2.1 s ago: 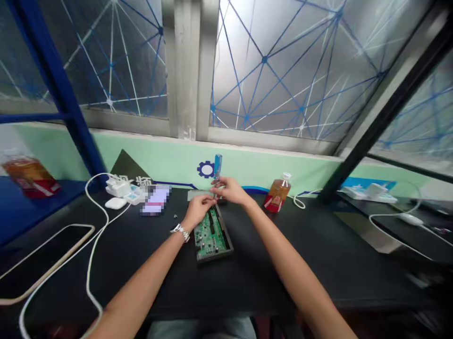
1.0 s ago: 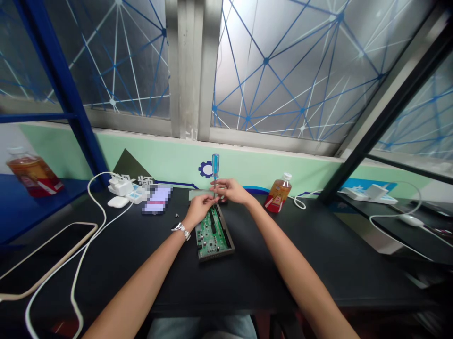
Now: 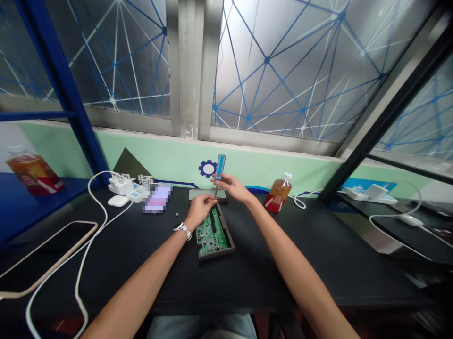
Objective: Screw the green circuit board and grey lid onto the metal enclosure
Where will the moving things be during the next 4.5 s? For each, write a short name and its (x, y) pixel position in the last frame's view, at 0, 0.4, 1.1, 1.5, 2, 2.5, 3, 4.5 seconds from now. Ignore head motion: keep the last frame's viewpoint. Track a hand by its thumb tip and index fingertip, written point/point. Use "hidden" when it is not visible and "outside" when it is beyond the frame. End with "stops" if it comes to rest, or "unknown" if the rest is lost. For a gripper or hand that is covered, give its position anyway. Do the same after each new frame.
small screw: hidden hidden hidden hidden hidden hidden (186, 210) (195, 204)
left hand: (217, 200)/(217, 200) (217, 200)/(219, 200) (217, 200)/(220, 199) (216, 199)/(219, 198) (193, 202)/(193, 202) (176, 214)/(180, 214) (182, 215)/(185, 213) (194, 209)/(194, 209)
right hand: (215, 182)/(212, 179) (217, 178)/(214, 178) (214, 177)/(223, 179) (214, 177)/(222, 177) (214, 176)/(219, 179) (216, 176)/(219, 178) (213, 180)/(216, 182) (219, 175)/(222, 175)

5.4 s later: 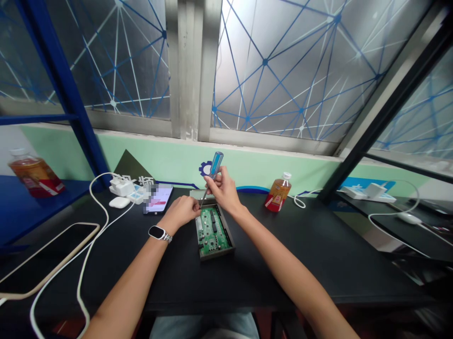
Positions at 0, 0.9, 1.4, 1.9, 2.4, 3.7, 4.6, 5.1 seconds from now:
blue-handled screwdriver: (212, 177) (203, 175) stops
left hand: (199, 212)/(196, 214) (200, 205)/(200, 208) (201, 206)/(200, 208) (205, 198)/(205, 197) (204, 197)/(205, 196) (207, 199)/(204, 194) (204, 197)/(205, 198) (207, 198)/(201, 196)
right hand: (206, 179)/(214, 177) (199, 177)/(204, 176) (199, 179)/(204, 176) (197, 181)/(203, 176) (202, 185)/(200, 186) (202, 188)/(199, 188) (199, 188)/(196, 185) (198, 187)/(202, 189)

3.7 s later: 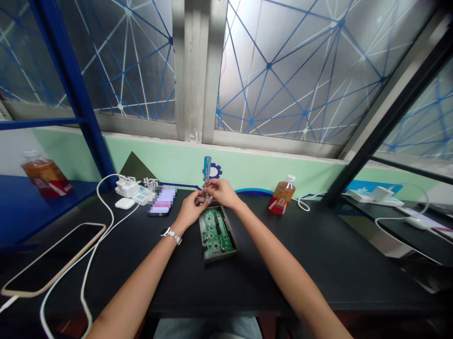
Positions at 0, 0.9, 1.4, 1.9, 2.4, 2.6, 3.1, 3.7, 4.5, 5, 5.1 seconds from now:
blue-handled screwdriver: (206, 178) (207, 177) (206, 178) (208, 179) (205, 178) (206, 178) (204, 178) (205, 178) (208, 179) (221, 171) (229, 168)
left hand: (211, 201)/(208, 196) (209, 199)/(209, 200) (211, 200)/(205, 198) (209, 200)/(208, 202) (209, 199)/(211, 200) (210, 200)/(207, 198) (207, 199)/(207, 201) (207, 199)/(209, 202) (203, 208)/(204, 211) (205, 211)/(199, 216) (209, 210)/(200, 215)
right hand: (206, 191)/(204, 190) (203, 190)/(201, 187) (203, 189)/(206, 191) (201, 191)/(205, 189) (204, 190)/(205, 192) (204, 190)/(207, 191) (202, 185)/(203, 178) (204, 180)/(206, 179) (205, 180)/(209, 184) (218, 167)/(217, 171) (227, 162)/(225, 166)

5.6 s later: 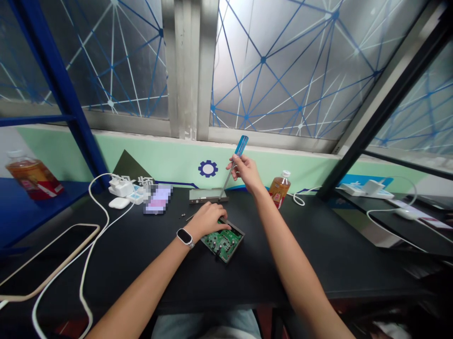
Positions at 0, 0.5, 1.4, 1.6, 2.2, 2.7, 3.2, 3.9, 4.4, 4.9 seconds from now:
blue-handled screwdriver: (235, 161) (233, 168) (224, 176) (227, 175) (228, 175) (227, 174) (228, 174) (221, 172) (220, 172) (216, 177)
metal enclosure with green circuit board: (221, 239) (208, 235) stops
small screw: hidden hidden (192, 200) (202, 201) (203, 202) (203, 202) (205, 202) (207, 205) hidden hidden
left hand: (232, 230)/(225, 221) (201, 219)/(192, 221) (193, 203)/(192, 204) (204, 202)/(201, 203) (205, 202)/(203, 202) (207, 205)/(203, 207) (207, 207)/(205, 210) (208, 208)/(204, 213) (211, 207)/(212, 205) (202, 206)/(207, 207)
right hand: (233, 155)/(233, 161) (230, 157)/(232, 164) (221, 166)/(223, 173) (225, 164)/(227, 171) (228, 163)/(229, 169) (227, 163)/(229, 169) (226, 163)/(228, 169) (216, 168)/(218, 173) (213, 177)/(215, 177) (211, 182)/(213, 183)

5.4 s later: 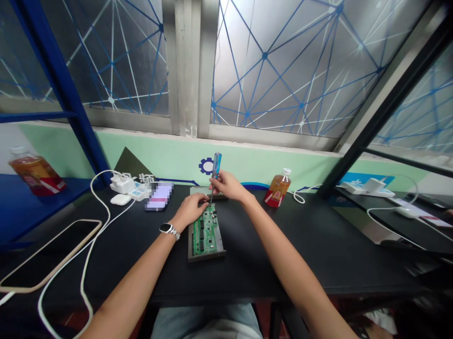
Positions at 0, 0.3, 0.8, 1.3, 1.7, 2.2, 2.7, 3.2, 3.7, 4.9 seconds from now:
left hand: (208, 203)/(210, 201) (215, 199)/(213, 199) (213, 198)/(215, 199) (218, 197)/(213, 198) stops

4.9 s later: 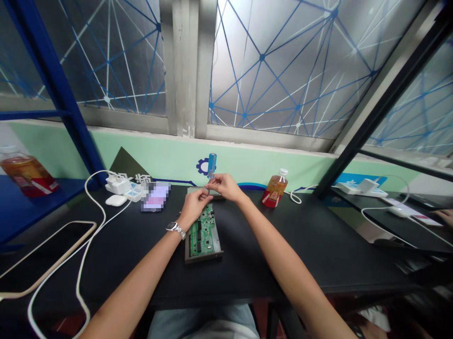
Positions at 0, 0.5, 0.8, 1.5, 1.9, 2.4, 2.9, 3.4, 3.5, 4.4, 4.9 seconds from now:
blue-handled screwdriver: (211, 175) (209, 176) (208, 176) (210, 170) (202, 173) (202, 175) (212, 172) (219, 171) (220, 172) (223, 170) (225, 169)
small screw: hidden hidden hidden hidden hidden hidden (186, 198) (191, 197) (192, 197) (193, 196) (195, 195)
left hand: (214, 198)/(211, 198) (212, 196)/(214, 198) (211, 196)/(215, 198) (209, 196)/(212, 193) (194, 198)/(193, 201) (180, 212)/(180, 211) (188, 199)/(187, 201) (193, 195)/(191, 198) (194, 194)/(192, 197) (194, 195)/(194, 196) (195, 196)/(195, 196)
right hand: (206, 187)/(210, 188) (208, 179)/(204, 179) (205, 180)/(210, 180) (207, 175)/(210, 175) (198, 178)/(199, 177) (197, 178)/(198, 176) (208, 170)/(210, 171) (221, 163)/(223, 167) (222, 162)/(224, 166) (225, 161)/(226, 165) (223, 161)/(228, 165)

